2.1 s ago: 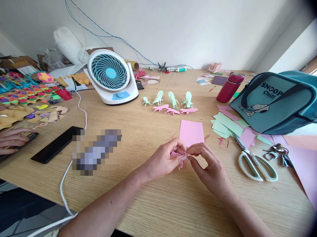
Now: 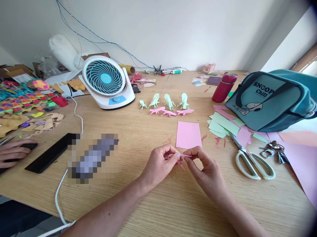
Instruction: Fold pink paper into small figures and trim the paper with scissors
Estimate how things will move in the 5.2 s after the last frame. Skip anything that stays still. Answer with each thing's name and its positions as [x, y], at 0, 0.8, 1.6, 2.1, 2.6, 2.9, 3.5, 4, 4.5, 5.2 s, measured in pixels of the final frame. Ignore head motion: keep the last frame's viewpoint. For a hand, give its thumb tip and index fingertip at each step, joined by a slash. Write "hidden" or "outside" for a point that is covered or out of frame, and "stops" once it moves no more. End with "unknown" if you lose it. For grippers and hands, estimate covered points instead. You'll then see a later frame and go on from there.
left hand: [181, 154]/[180, 160] [186, 155]/[182, 165] [187, 158]/[187, 159] [179, 154]/[184, 155] [184, 158]/[187, 159] [186, 160]/[189, 161] [188, 163]/[189, 165] [188, 161]/[186, 164] [190, 160]/[186, 162] [188, 160]/[189, 162]
right hand: [186, 157]/[183, 159] [185, 159]/[182, 160] [188, 157]/[189, 160] [189, 157]/[184, 159] [187, 156]/[189, 164] [187, 157]/[188, 165] [187, 160]/[189, 168] [186, 158]/[190, 165] stops

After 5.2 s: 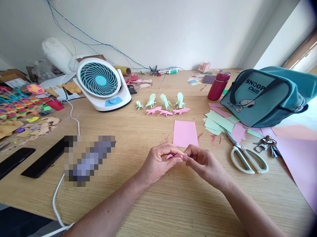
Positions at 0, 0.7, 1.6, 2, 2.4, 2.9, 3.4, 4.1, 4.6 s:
left hand: [184, 158]/[185, 159] [182, 159]/[184, 149] [184, 159]/[181, 163] [182, 157]/[180, 161] stops

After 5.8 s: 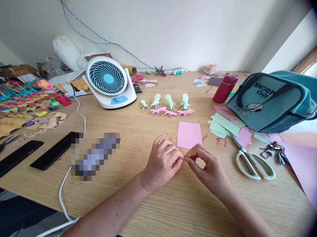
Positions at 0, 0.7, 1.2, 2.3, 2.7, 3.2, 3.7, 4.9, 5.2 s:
small pink paper figure: [183, 159] [182, 162] [183, 163] [188, 156] [186, 156] [174, 143] [167, 135] [159, 124] [159, 124]
left hand: [180, 156]/[180, 161] [187, 155]/[183, 160] [188, 158]/[185, 162] [185, 156]/[189, 155] [183, 155]/[187, 157] [177, 142]/[173, 146] [168, 137]/[161, 138] [173, 149]/[179, 143] [184, 155]/[181, 140]
right hand: [186, 158]/[187, 163] [183, 163]/[182, 165] [182, 163]/[184, 168] [191, 156]/[187, 158] [188, 158]/[184, 153] [195, 151]/[194, 144] [193, 151]/[191, 148] [201, 147]/[199, 144] [195, 152]/[195, 141]

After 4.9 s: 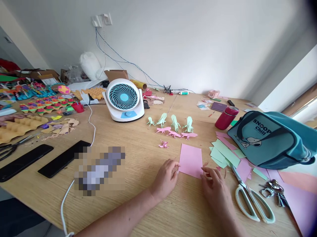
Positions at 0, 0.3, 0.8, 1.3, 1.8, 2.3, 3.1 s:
pink paper sheet: [191, 161] [190, 160] [189, 159] [187, 162] [190, 177] stops
left hand: [175, 173]/[182, 168] [186, 181]/[184, 165] [188, 186]/[190, 168] [184, 185]/[187, 169] [181, 176]/[186, 172] [166, 152]/[166, 145] [166, 143]/[164, 147]
right hand: [203, 175]/[201, 171] [197, 179]/[197, 167] [194, 182]/[192, 168] [192, 181]/[192, 168] [193, 183]/[190, 175] [195, 180]/[191, 174] [195, 178]/[190, 173]

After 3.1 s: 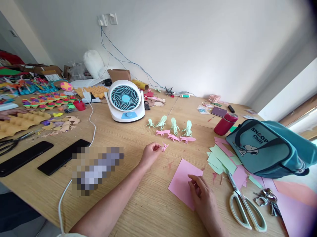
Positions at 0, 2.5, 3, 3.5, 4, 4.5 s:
pink paper sheet: [186, 184] [186, 184] [187, 183] [192, 175] [187, 200] [190, 207]
right hand: [190, 183]/[187, 178] [194, 179]/[191, 174] [195, 179]/[192, 173] [187, 182]/[187, 169] [182, 216]/[184, 191] [195, 236]/[181, 209]

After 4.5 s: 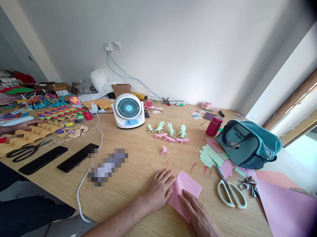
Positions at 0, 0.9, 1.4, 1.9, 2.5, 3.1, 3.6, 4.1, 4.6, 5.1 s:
pink paper sheet: [185, 195] [180, 188] [177, 187] [171, 179] [173, 175] [180, 172] [183, 175] [183, 173] [179, 167] [177, 167]
left hand: [171, 191]/[177, 179] [173, 197]/[178, 192] [171, 191]/[173, 196] [168, 183]/[170, 187] [172, 179]/[174, 181] [174, 169]/[173, 172] [171, 169]/[172, 168] [171, 170]/[175, 163] [168, 167]/[172, 161] [166, 166]/[170, 160]
right hand: [191, 218]/[178, 197] [189, 206]/[178, 192] [186, 200]/[175, 193] [179, 186]/[171, 182] [181, 183]/[175, 182] [186, 179]/[182, 177] [188, 181]/[184, 175] [189, 179]/[185, 178] [189, 179]/[188, 168] [189, 182]/[187, 169]

